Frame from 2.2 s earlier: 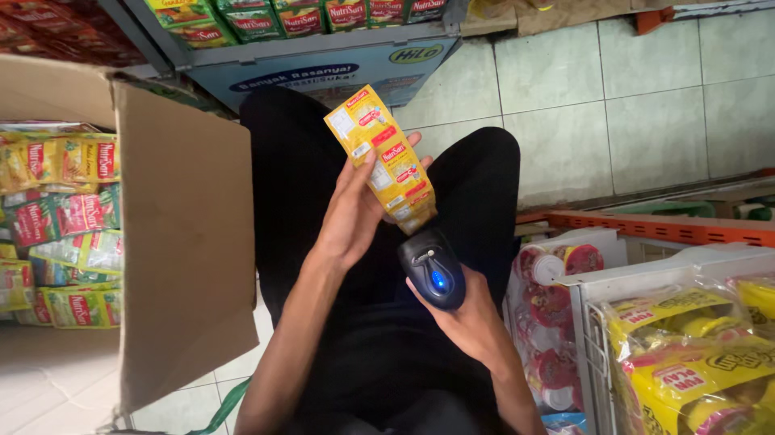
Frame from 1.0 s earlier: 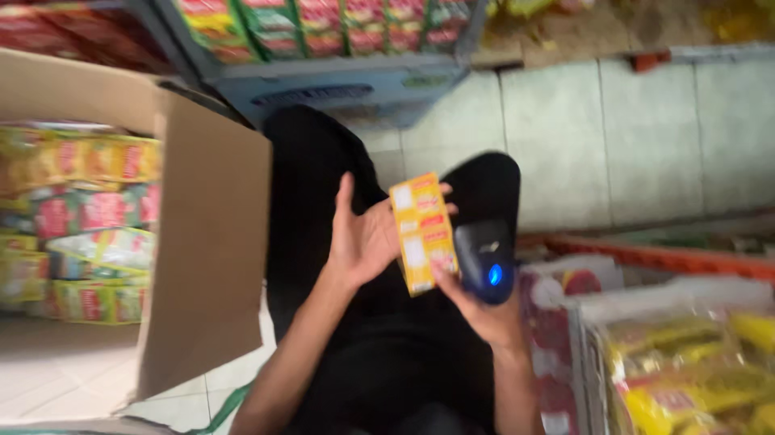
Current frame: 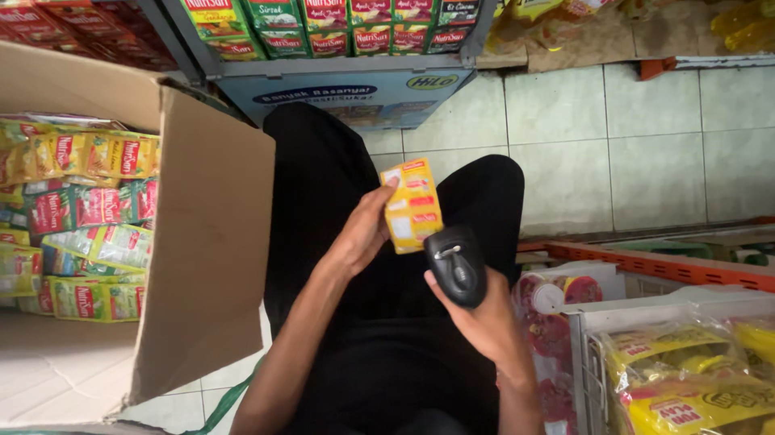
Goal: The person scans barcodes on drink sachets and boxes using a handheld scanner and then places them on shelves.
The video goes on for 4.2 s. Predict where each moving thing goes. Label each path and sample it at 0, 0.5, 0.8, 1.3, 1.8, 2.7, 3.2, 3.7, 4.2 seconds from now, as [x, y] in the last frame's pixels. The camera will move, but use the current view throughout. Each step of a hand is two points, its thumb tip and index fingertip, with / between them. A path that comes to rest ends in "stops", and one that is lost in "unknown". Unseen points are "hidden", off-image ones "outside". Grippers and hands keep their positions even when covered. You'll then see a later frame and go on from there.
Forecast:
black handheld barcode scanner: [457, 266] [451, 275] [463, 275] [457, 282] [508, 244] [448, 254] [434, 261] [443, 269] [455, 269]
yellow NutriSari sachet strip: [412, 205] [422, 193] [414, 194] [427, 182] [424, 160] [394, 166] [396, 172] [398, 143] [423, 190]
left hand: [393, 178]/[418, 189] [396, 173]/[439, 168] [415, 190]/[433, 188] [433, 213]/[440, 196] [450, 262]/[457, 235] [374, 169]/[397, 149] [378, 177]/[403, 160] [416, 198]/[425, 182] [416, 198]/[428, 178]
right hand: [431, 276]/[445, 281] [428, 290]/[441, 305] [437, 287]/[450, 307] [424, 296]/[433, 311] [454, 248]/[469, 247] [423, 266]/[442, 268] [414, 278]/[431, 278] [418, 282]/[433, 284] [425, 284]/[442, 294]

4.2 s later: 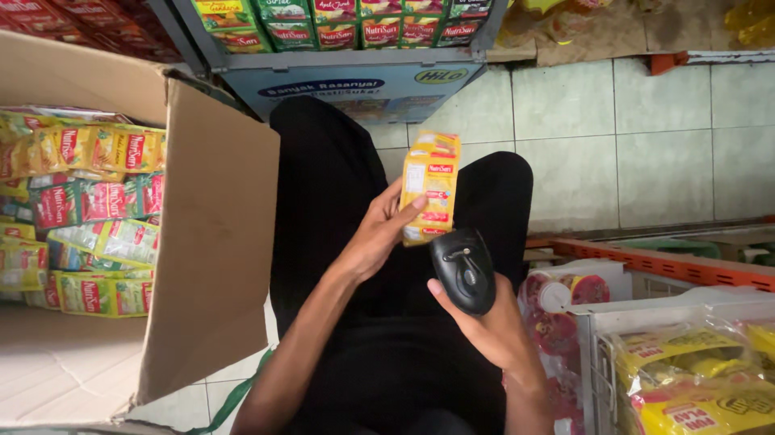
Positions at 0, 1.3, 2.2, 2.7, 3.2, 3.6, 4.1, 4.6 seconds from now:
black handheld barcode scanner: [463, 271] [513, 227] [569, 95] [577, 130] [584, 139] [592, 179] [603, 155] [589, 149]
yellow NutriSari sachet strip: [430, 190] [463, 124] [446, 170] [458, 163] [433, 180] [460, 191] [470, 192] [472, 181]
left hand: [423, 199]/[435, 177] [455, 190]/[458, 136] [359, 289]/[406, 263] [475, 146]/[466, 134] [440, 137]/[431, 137] [468, 160]/[461, 156] [492, 170]/[457, 160] [482, 151]/[470, 142]
right hand: [432, 286]/[449, 295] [448, 235]/[486, 196] [506, 98]/[530, 99] [490, 135]/[518, 124] [511, 144]/[520, 152] [478, 199]/[515, 137] [500, 149]/[545, 150] [491, 146]/[524, 143]

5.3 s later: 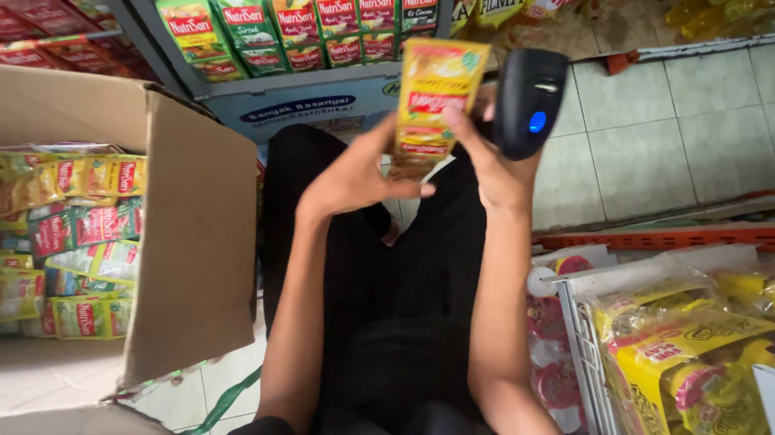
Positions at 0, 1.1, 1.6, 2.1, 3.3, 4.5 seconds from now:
black handheld barcode scanner: [528, 103] [569, 95] [555, 101] [532, 101] [472, 133] [507, 143]
yellow NutriSari sachet strip: [432, 111] [463, 116] [456, 125] [438, 124] [403, 149] [454, 173]
left hand: [429, 188]/[428, 121] [424, 198]/[415, 187] [424, 220]/[418, 202] [424, 212]/[419, 198] [417, 209]/[409, 189] [435, 232]/[425, 156]
right hand: [452, 117]/[490, 113] [497, 90]/[533, 99] [485, 100]/[521, 108] [461, 106]/[497, 108] [412, 146]/[441, 129] [448, 206]/[455, 125]

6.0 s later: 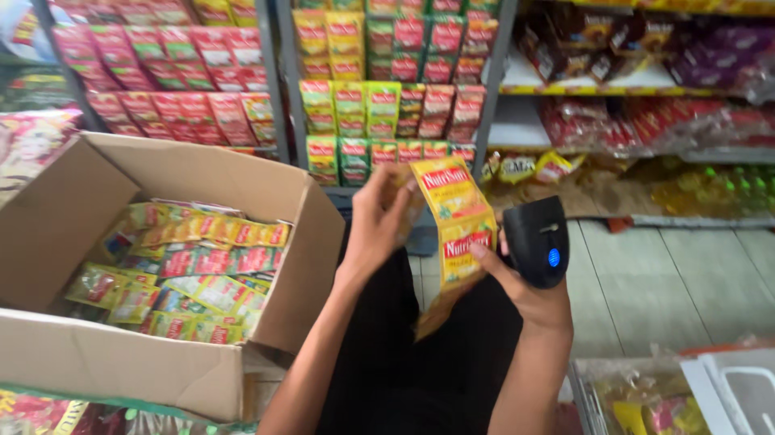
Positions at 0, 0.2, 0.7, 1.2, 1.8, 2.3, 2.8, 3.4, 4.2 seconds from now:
black handheld barcode scanner: [536, 242] [533, 221] [467, 68] outside outside outside outside outside outside
yellow NutriSari sachet strip: [458, 232] [436, 253] [359, 138] outside outside outside outside outside [295, 0]
left hand: [412, 188]/[409, 176] [407, 210]/[407, 191] [381, 244]/[356, 180] [327, 50]/[319, 3] [296, 55]/[302, 12] [300, 43]/[294, 20] [297, 59]/[273, 27] [319, 92]/[313, 71] [319, 102]/[316, 88]
right hand: [476, 254]/[503, 241] [455, 233]/[499, 227] [394, 111]/[436, 84] outside outside outside outside outside outside

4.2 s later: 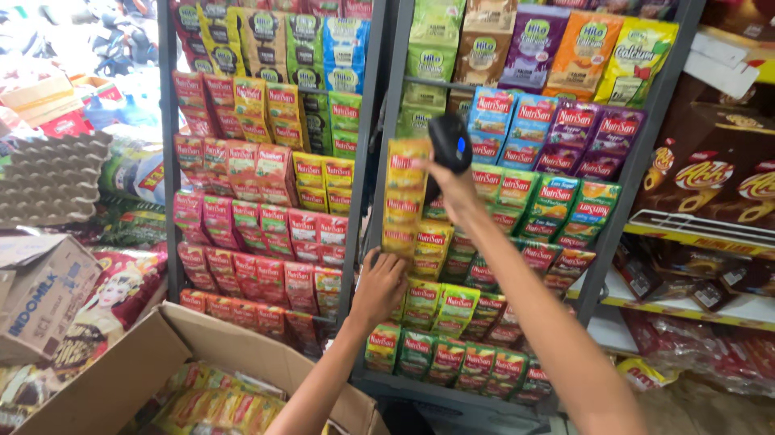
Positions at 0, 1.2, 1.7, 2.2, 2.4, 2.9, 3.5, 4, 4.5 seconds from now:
black handheld barcode scanner: [449, 144] [465, 258] [430, 423] outside outside outside outside outside outside
yellow NutriSari sachet strip: [404, 199] [395, 238] [410, 215] stops
yellow NutriSari sachet strip: [230, 408] [230, 408] [230, 408] [230, 408] [230, 408] [261, 400] outside outside outside
left hand: [403, 277]/[403, 264] [420, 244]/[408, 205] [317, 297]/[320, 282] outside/[273, 394] outside/[326, 399] outside/[311, 395] outside/[332, 386] outside outside
right hand: [414, 164]/[431, 156] [445, 266]/[454, 253] outside outside outside outside outside outside outside

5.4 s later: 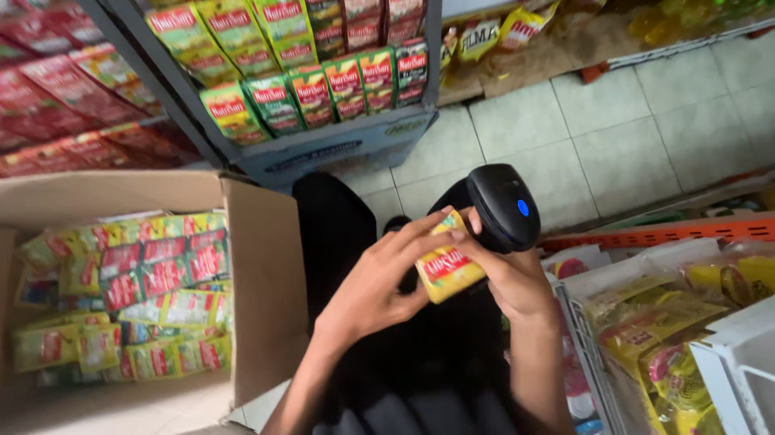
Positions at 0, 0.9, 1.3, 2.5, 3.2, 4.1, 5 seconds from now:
black handheld barcode scanner: [504, 208] [461, 254] [473, 265] [502, 151] [448, 231] [450, 240] [471, 229]
yellow NutriSari sachet strip: [448, 260] [404, 182] [385, 165] [429, 164] [406, 167] [382, 164] [381, 184]
left hand: [430, 279]/[454, 231] [382, 190]/[403, 183] [352, 167]/[383, 159] [432, 206]/[430, 184] [404, 189]/[413, 180] [377, 178]/[393, 168] [382, 189]/[374, 155]
right hand: [456, 239]/[478, 228] [447, 278]/[460, 273] [467, 292]/[477, 284] [447, 173]/[471, 166] [431, 257]/[450, 267] [436, 265]/[458, 274] [429, 250]/[437, 234]

